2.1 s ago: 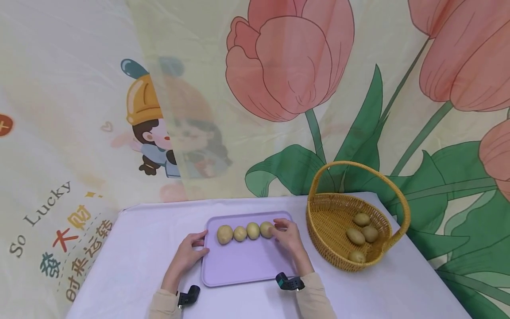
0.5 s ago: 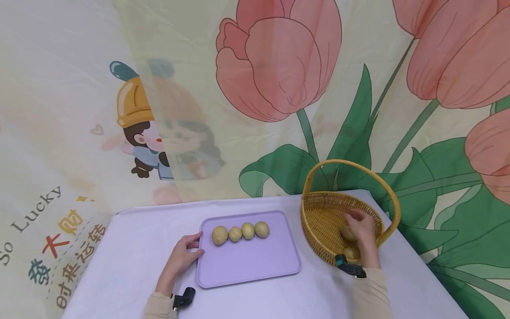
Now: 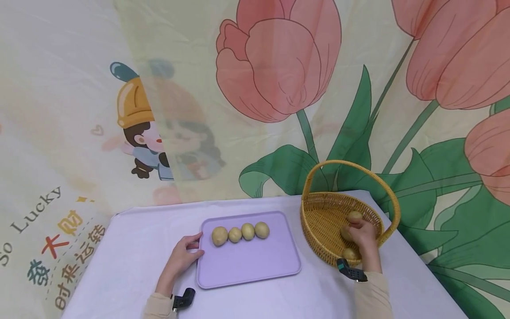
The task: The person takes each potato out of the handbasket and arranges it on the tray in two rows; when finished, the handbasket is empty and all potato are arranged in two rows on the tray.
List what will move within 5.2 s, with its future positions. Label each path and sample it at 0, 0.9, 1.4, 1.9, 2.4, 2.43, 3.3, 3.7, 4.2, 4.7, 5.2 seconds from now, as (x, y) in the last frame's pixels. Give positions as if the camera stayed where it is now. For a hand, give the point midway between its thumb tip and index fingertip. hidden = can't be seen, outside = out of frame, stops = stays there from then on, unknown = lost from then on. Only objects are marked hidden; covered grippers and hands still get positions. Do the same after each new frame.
large oval potato: (347, 233) (341, 225) (335, 221) (316, 224) (289, 235) (287, 236) (247, 255) (235, 260) (226, 263) stops
right hand: (347, 225) (343, 222) (337, 218) (318, 221) (290, 234) (288, 235) (248, 254) (233, 260) (223, 263) (218, 265) (218, 265)

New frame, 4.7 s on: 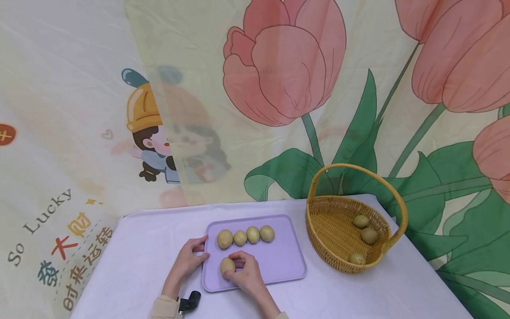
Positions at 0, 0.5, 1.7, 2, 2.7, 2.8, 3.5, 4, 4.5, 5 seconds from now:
yellowish oval potato: (361, 222) (361, 222) (361, 222) (361, 222) (361, 222) (361, 222) (361, 222) (361, 222) (361, 220) (348, 227)
right hand: (224, 268) (224, 268) (239, 257) (249, 251) (304, 224) (310, 220) (348, 212) (356, 214) (358, 216) (359, 217)

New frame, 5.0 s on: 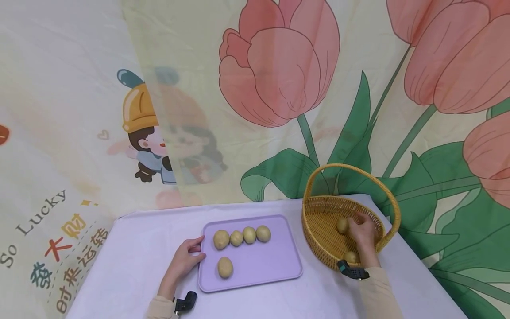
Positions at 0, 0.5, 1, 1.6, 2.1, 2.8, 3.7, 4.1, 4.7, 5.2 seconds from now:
yellowish oval potato: (343, 226) (339, 234) (337, 236) (335, 232) (332, 227) (318, 223) (277, 245) (258, 255) (244, 264) (241, 266)
right hand: (354, 217) (341, 222) (336, 232) (335, 226) (332, 222) (319, 220) unknown

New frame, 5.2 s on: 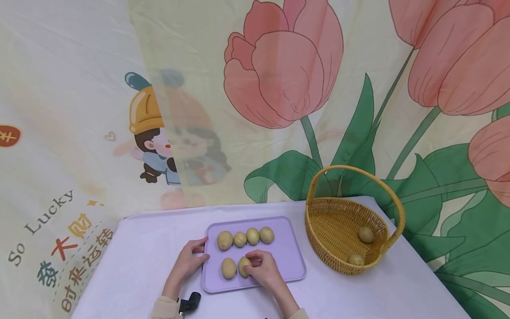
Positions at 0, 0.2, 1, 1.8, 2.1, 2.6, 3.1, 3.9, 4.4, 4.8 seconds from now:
small round potato: (356, 260) (356, 260) (356, 260) (356, 260) (356, 260) (356, 260) (356, 260) (352, 255) (349, 252) (348, 252)
right hand: (243, 265) (242, 265) (246, 262) (245, 263) (247, 259) (262, 246) (298, 227) (343, 231) (345, 239) (344, 243)

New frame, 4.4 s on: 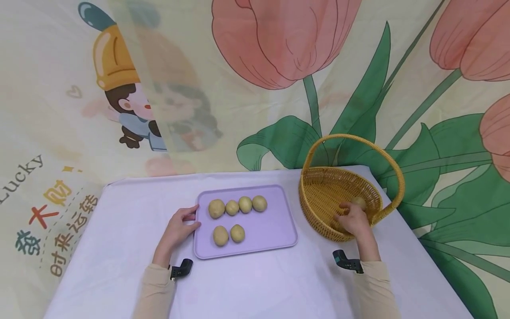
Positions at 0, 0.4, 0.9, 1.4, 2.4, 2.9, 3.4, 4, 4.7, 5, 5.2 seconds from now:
small round potato: (341, 225) (340, 225) (337, 225) (333, 221) (310, 207) (270, 216) (254, 225) (251, 226) stops
right hand: (338, 212) (336, 216) (333, 219) (332, 212) (314, 202) (272, 212) (254, 223) stops

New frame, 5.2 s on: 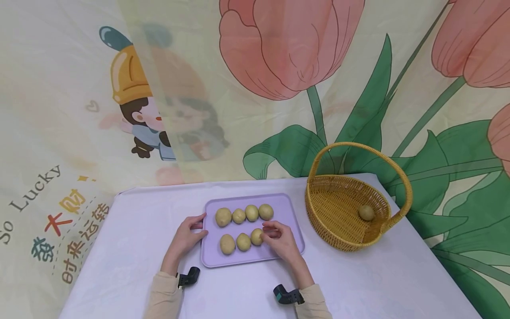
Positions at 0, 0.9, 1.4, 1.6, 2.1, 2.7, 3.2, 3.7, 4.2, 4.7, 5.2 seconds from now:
brownish round potato: (367, 213) (367, 213) (367, 213) (367, 213) (367, 213) (361, 206) (354, 210) (350, 212) (348, 211) stops
right hand: (260, 233) (271, 222) (300, 203) (322, 194) (366, 194) (365, 198) (358, 203) (352, 205) (351, 203) stops

